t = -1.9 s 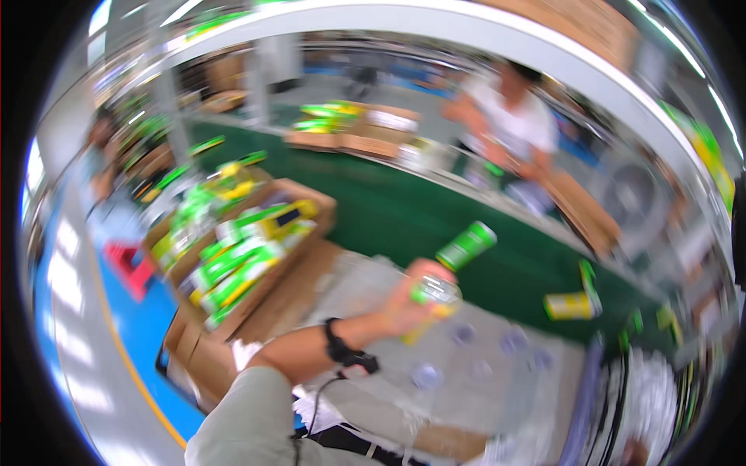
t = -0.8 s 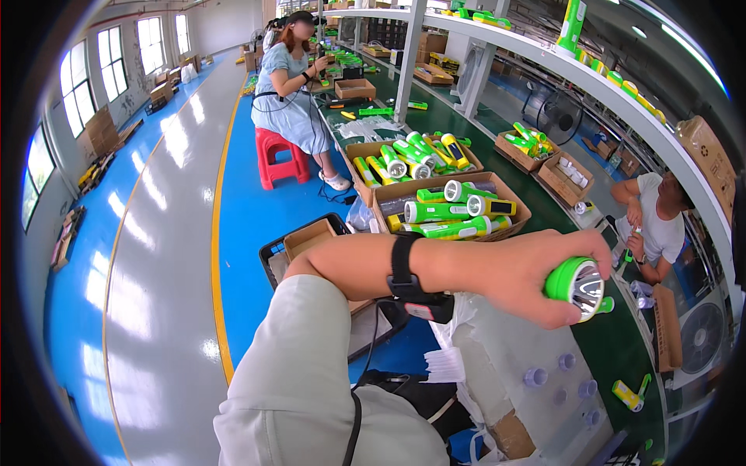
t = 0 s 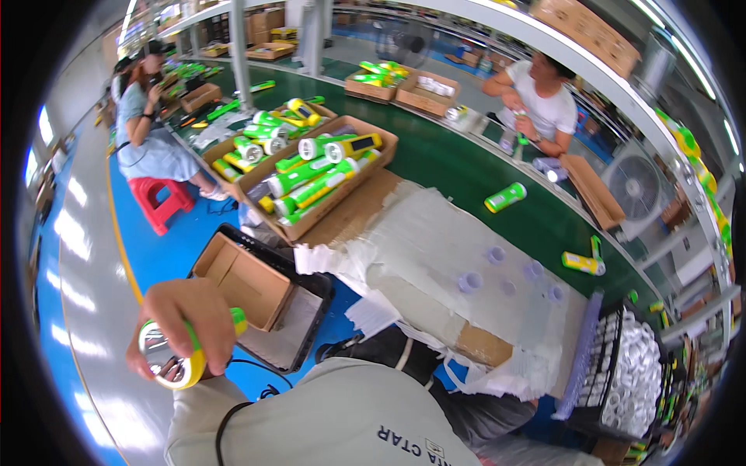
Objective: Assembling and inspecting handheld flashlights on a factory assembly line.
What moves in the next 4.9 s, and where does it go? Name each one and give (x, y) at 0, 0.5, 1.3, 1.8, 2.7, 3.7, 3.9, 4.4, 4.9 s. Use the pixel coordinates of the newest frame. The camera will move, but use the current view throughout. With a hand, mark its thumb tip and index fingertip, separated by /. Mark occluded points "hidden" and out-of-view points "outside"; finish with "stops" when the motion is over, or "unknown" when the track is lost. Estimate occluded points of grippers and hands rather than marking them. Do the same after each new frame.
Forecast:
green and yellow flashlight: (181, 347) (201, 319) (484, 226) (486, 254) (477, 244) (480, 245) (468, 240) (460, 231) (459, 233)
left hand: (154, 376)/(196, 357) (174, 372)/(236, 322) (488, 245)/(495, 215) (491, 267)/(499, 248) (485, 255)/(489, 237) (484, 257)/(489, 234) (472, 255)/(479, 232) (461, 241)/(468, 221) (457, 246)/(468, 223)
right hand: (597, 461)/(592, 452) (611, 360)/(596, 351) (524, 304)/(546, 260) (505, 299)/(494, 255) (487, 274)/(482, 232) (445, 234)/(437, 216) (460, 268)/(458, 250) (522, 275)/(526, 262) (483, 294)/(494, 290)

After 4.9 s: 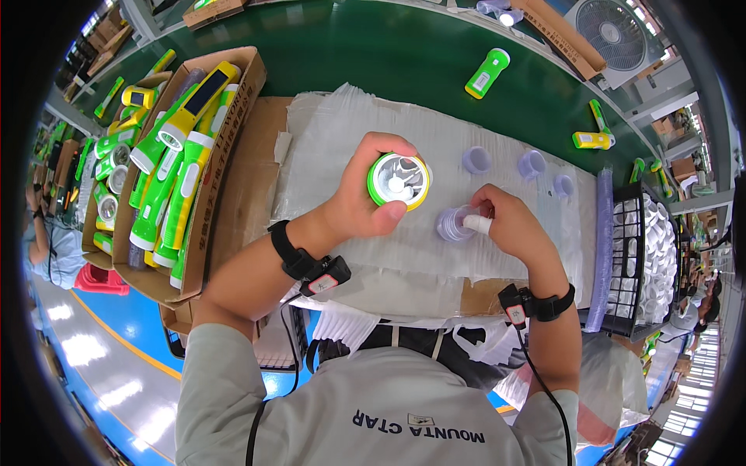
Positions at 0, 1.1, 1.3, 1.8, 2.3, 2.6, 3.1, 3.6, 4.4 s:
green and yellow flashlight: (397, 182) (411, 193) (413, 190) (418, 181) (414, 181) (418, 178) (415, 186) (409, 197) (419, 187)
white bezel ring: hidden hidden hidden hidden (428, 173) (416, 170) (446, 175) (442, 180) (454, 174)
clear round lens: (464, 221) (419, 188) (423, 188) (426, 178) (430, 175) (443, 164) hidden hidden hidden
left hand: (404, 214)/(408, 152) (429, 224)/(419, 161) (427, 227)/(419, 163) (432, 214)/(422, 142) (443, 215)/(416, 120) (443, 209)/(420, 115) (436, 199)/(440, 147) (436, 210)/(453, 178) (432, 213)/(458, 176)
right hand: (465, 224)/(477, 210) (421, 168)/(433, 164) (450, 154)/(447, 140) (433, 188)/(421, 162) (458, 203)/(408, 138) (445, 194)/(397, 141) (435, 194)/(400, 155) (451, 190)/(428, 142) (469, 196)/(448, 130)

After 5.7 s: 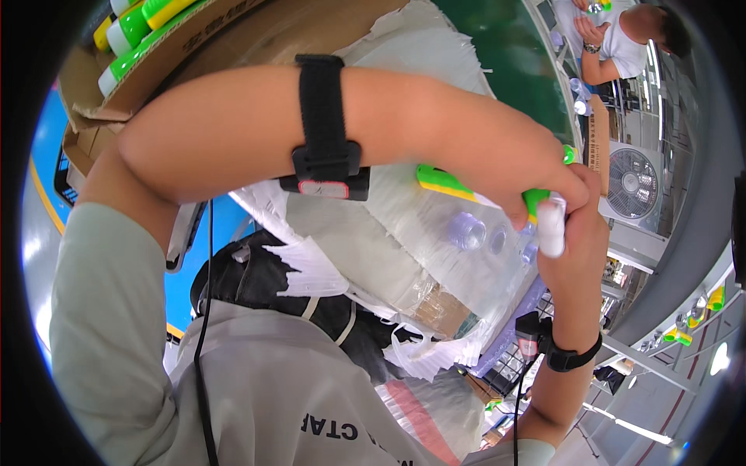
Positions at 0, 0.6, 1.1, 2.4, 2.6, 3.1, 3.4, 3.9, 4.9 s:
green and yellow flashlight: (495, 196) (499, 207) (503, 213) (515, 240) (504, 233) (506, 226) (505, 226) (516, 218) (511, 273)
white bezel ring: (554, 210) (553, 228) (550, 232) (549, 228) (547, 251) (552, 239) (550, 239) (547, 236) (586, 289)
left hand: (515, 225)/(551, 212) (515, 233)/(553, 225) (520, 241)/(551, 235) (501, 254)/(535, 247) (509, 258)/(546, 254) (507, 249)/(548, 242) (505, 251)/(547, 244) (501, 244)/(559, 224) (478, 298)/(498, 279)
right hand: (531, 197)/(569, 168) (525, 235)/(570, 177) (519, 216)/(561, 180) (524, 219)/(559, 204) (510, 243)/(557, 205) (521, 252)/(568, 198) (521, 247)/(563, 204) (523, 215)/(555, 194) (561, 288)/(592, 263)

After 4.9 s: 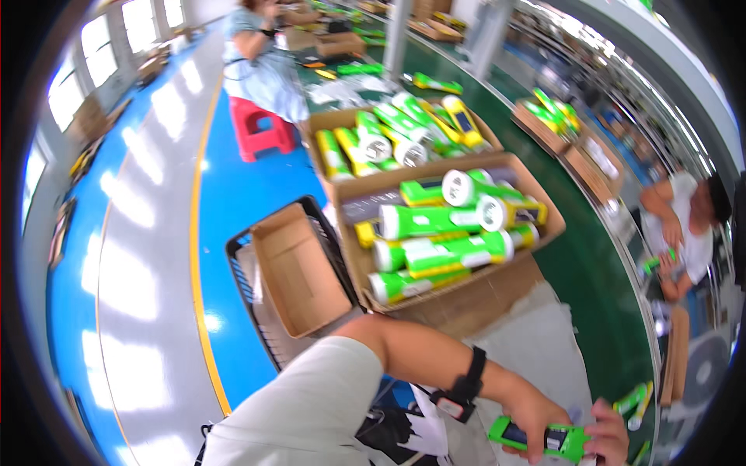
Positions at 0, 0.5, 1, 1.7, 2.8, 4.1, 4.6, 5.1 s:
green and yellow flashlight: (543, 439) (560, 429) (589, 383) (605, 323) stops
white bezel ring: (590, 446) (600, 419) (607, 397) hidden (580, 310) stops
left hand: (525, 464)/(543, 457) (547, 456)/(565, 442) (567, 386)/(595, 361) (553, 388)/(587, 360) (531, 381)/(549, 369) unknown
right hand: (576, 449)/(594, 431) (583, 437)/(592, 428) (591, 395)/(617, 374) (606, 330)/(613, 304) outside (528, 455)/(529, 452) (533, 447)/(535, 443) (524, 454)/(526, 451)

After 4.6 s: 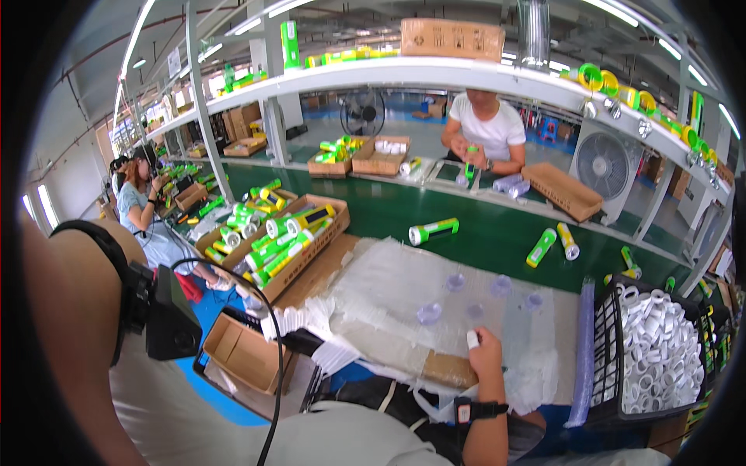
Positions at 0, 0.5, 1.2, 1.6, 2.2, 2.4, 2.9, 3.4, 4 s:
white bezel ring: (415, 235) (415, 235) (415, 235) (419, 234) (425, 232) (432, 237) stops
right hand: (470, 334)/(472, 333) (469, 344)/(471, 342) (470, 354)/(471, 351) (487, 367)/(488, 366) (501, 377)/(499, 374) (498, 371)/(496, 373) (489, 353)/(482, 358) (381, 317)/(417, 256) (428, 314)/(439, 294)

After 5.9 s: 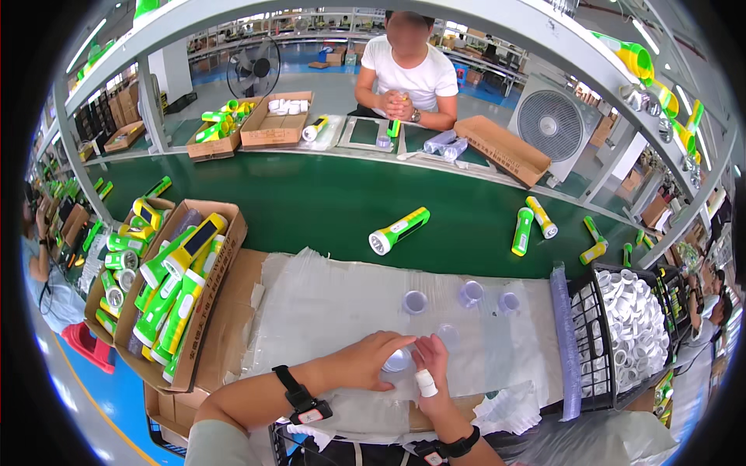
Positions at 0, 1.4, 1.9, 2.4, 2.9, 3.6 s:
stack of clear lenses: (396, 361) (393, 341) stops
left hand: (393, 387)/(414, 336) (391, 357)/(407, 314) (381, 354)/(397, 311) (384, 357)/(393, 327) stops
right hand: (417, 374)/(433, 334) (408, 361)/(420, 340) (401, 365)/(412, 336) (394, 369)/(411, 335) stops

